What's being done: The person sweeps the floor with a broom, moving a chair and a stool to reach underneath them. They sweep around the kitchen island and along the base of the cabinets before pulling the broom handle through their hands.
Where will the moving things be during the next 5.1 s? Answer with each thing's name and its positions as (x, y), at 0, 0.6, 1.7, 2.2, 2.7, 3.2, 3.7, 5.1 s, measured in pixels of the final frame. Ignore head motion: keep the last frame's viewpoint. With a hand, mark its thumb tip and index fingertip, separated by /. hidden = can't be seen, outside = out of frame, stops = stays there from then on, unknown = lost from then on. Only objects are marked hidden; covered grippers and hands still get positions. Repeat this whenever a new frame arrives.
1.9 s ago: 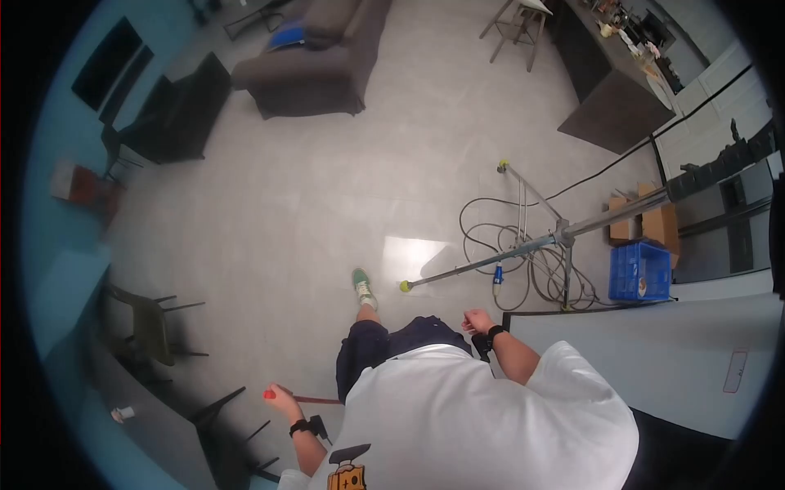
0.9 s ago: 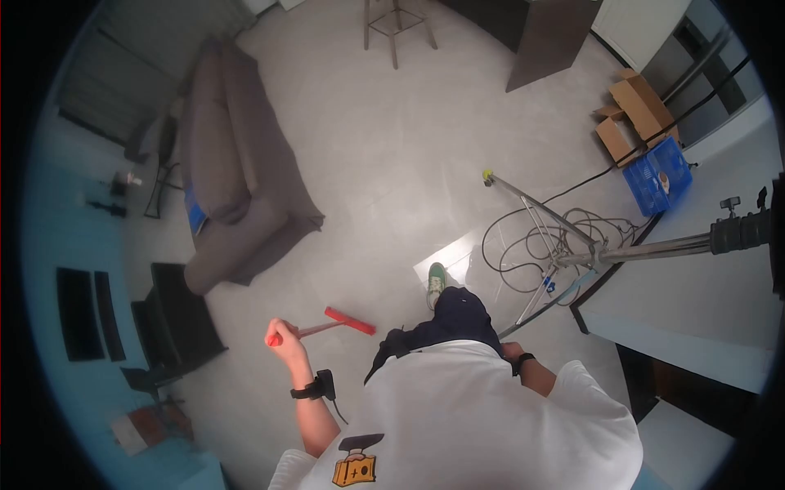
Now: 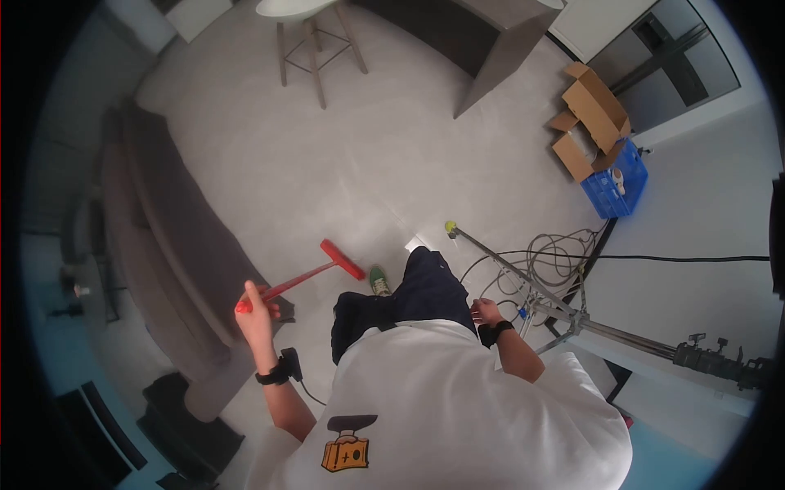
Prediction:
red broom: (307, 274) (358, 70) (367, 78) (378, 20) (402, 13) (419, 25) (420, 28) (406, 60)
left hand: (247, 282)/(265, 289) (299, 66)/(305, 82) (332, 108)/(323, 120) (364, 40)/(358, 49) (406, 30)/(401, 31) (407, 46)/(406, 43) (402, 44)/(401, 44) (375, 79)/(372, 79)
right hand: (473, 301)/(470, 307) (473, 222)/(470, 230) (490, 7)/(494, 5) stops

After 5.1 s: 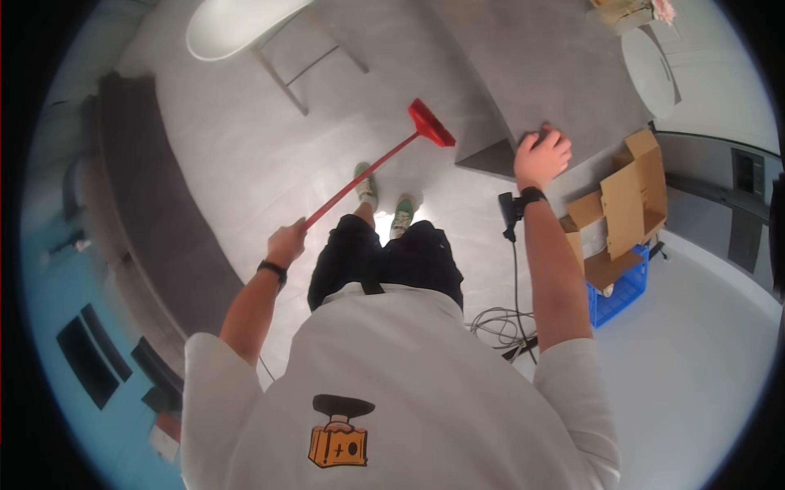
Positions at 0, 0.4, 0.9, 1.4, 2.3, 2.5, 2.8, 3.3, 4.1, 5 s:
red broom: (365, 173) (288, 237) (332, 177) (380, 109) (296, 282) (291, 277) (312, 230) (374, 200) (298, 284) (318, 218)
left hand: (303, 232)/(303, 220) (251, 316)/(248, 307) (291, 257)/(288, 248) (340, 158)/(339, 156) (295, 361)/(294, 371) (290, 362)/(291, 373) (291, 320)/(289, 331) (323, 260)/(317, 268) (282, 352)/(279, 365) (291, 314)/(291, 325)

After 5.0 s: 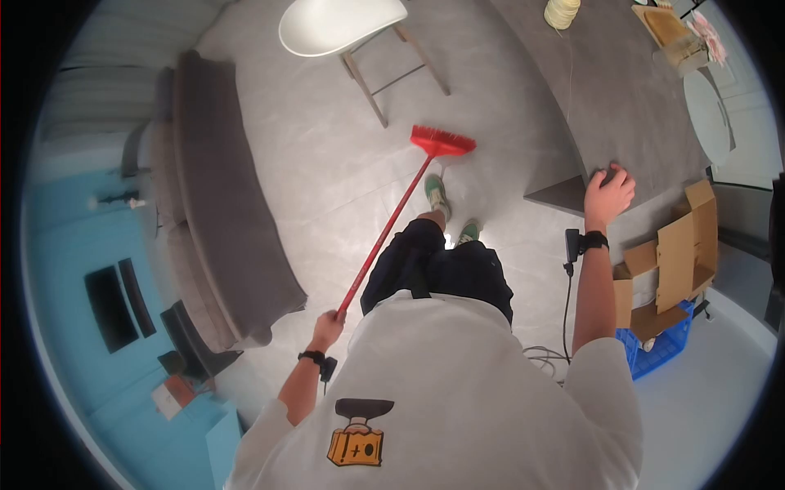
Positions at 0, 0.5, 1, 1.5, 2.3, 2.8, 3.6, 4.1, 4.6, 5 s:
red broom: (389, 225) (439, 69) outside (427, 2) (427, 70) (429, 147) (329, 306) (318, 259) (303, 214) (291, 183)
left hand: (344, 311)/(340, 321) (405, 124)/(397, 138) (438, 17)/(440, 25) (434, 32)/(431, 35) (408, 125)/(403, 121) (391, 208)/(386, 207) (327, 372)/(331, 382) (331, 335)/(340, 344) (303, 297)/(310, 307) (288, 262)/(294, 273)
right hand: (605, 172)/(615, 167) (606, 171)/(618, 160) (592, 161)/(622, 159) stops

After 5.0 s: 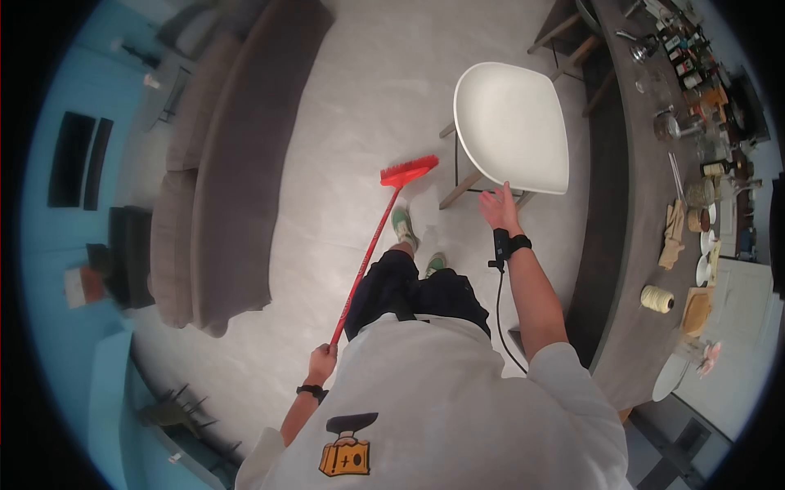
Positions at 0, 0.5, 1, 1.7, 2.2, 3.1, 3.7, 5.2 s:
red broom: (365, 260) (359, 178) (358, 110) (519, 113) (510, 140) (383, 160) (490, 31) (464, 22)
white bar stool: (512, 129) (516, 135) (565, 198) (563, 268) (574, 260) (571, 262) (605, 210) (624, 146)
left hand: (333, 344)/(332, 352) (321, 253)/(319, 265) (308, 163)/(299, 175) (463, 113)/(464, 108) (445, 131)/(453, 127) (328, 199)/(328, 194) (434, 39)/(432, 39) (407, 14)/(414, 13)
right hand: (504, 183)/(492, 188) (515, 185)/(508, 182) (566, 253)/(561, 253) (549, 324)/(544, 327) (558, 319)/(554, 325) (552, 325)/(543, 341) (569, 221)/(558, 228) (566, 181)/(583, 204)

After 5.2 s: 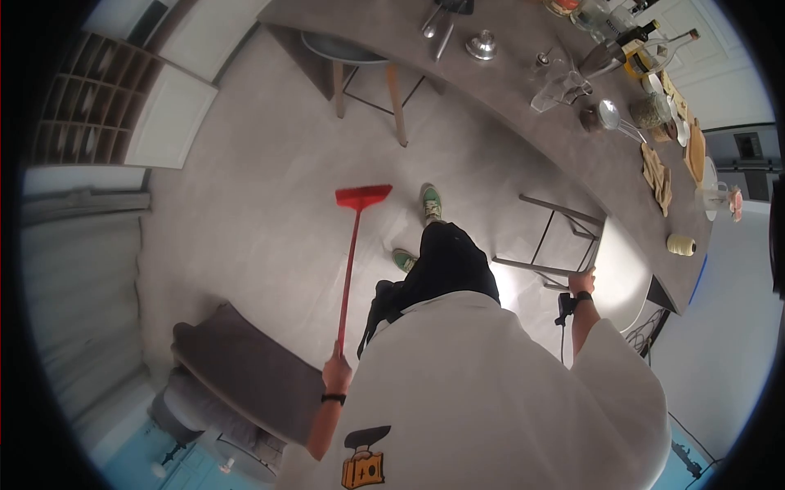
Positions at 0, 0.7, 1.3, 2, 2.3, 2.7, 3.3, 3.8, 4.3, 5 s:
red broom: (348, 272) (398, 217) (462, 143) (354, 312) (347, 362) (403, 401) (323, 327) (264, 224) (196, 144) (205, 56)
white bar stool: (619, 272) (625, 281) (629, 279) (601, 238) stops
left hand: (342, 355)/(335, 340) (348, 303)/(348, 285) (425, 187)/(428, 175) (336, 388)/(332, 375) (362, 434)/(356, 425) (442, 459)/(442, 461) (355, 413)/(358, 423) (281, 305)/(290, 325) (181, 203)/(182, 218) (169, 98)/(165, 110)
right hand: (574, 275)/(595, 267) (574, 276)/(596, 268) (576, 272)/(597, 266) (508, 231)/(518, 216) (471, 227)/(478, 213) (443, 199)/(447, 196) (377, 153)/(383, 166) (360, 128)/(360, 136) (283, 72)/(281, 81) (237, 11)/(233, 17)

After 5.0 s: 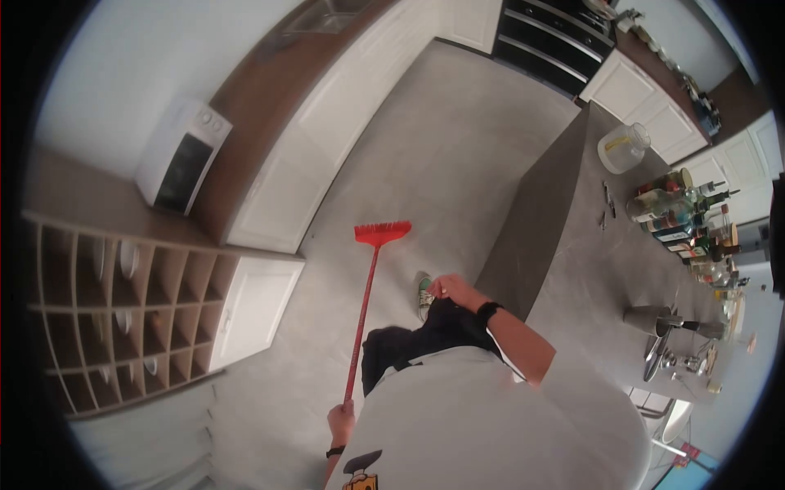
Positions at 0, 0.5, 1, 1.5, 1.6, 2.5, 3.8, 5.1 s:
red broom: (363, 315) (368, 211) (398, 104) (464, 64) (475, 60) (542, 42) (654, 109) (712, 173)
left hand: (349, 400)/(348, 413) (326, 283)/(320, 297) (336, 132)/(325, 140) (409, 65)/(394, 71) (421, 57)/(407, 61) (500, 18)/(491, 17) (633, 71)/(627, 67) (706, 147)/(700, 142)
right hand: (440, 280)/(435, 293) (475, 224)/(467, 232) (490, 201)/(479, 205) (509, 175)/(499, 176) (521, 159)/(511, 158) (550, 102)/(542, 98) (622, 137)/(623, 139) (705, 225)/(703, 223)

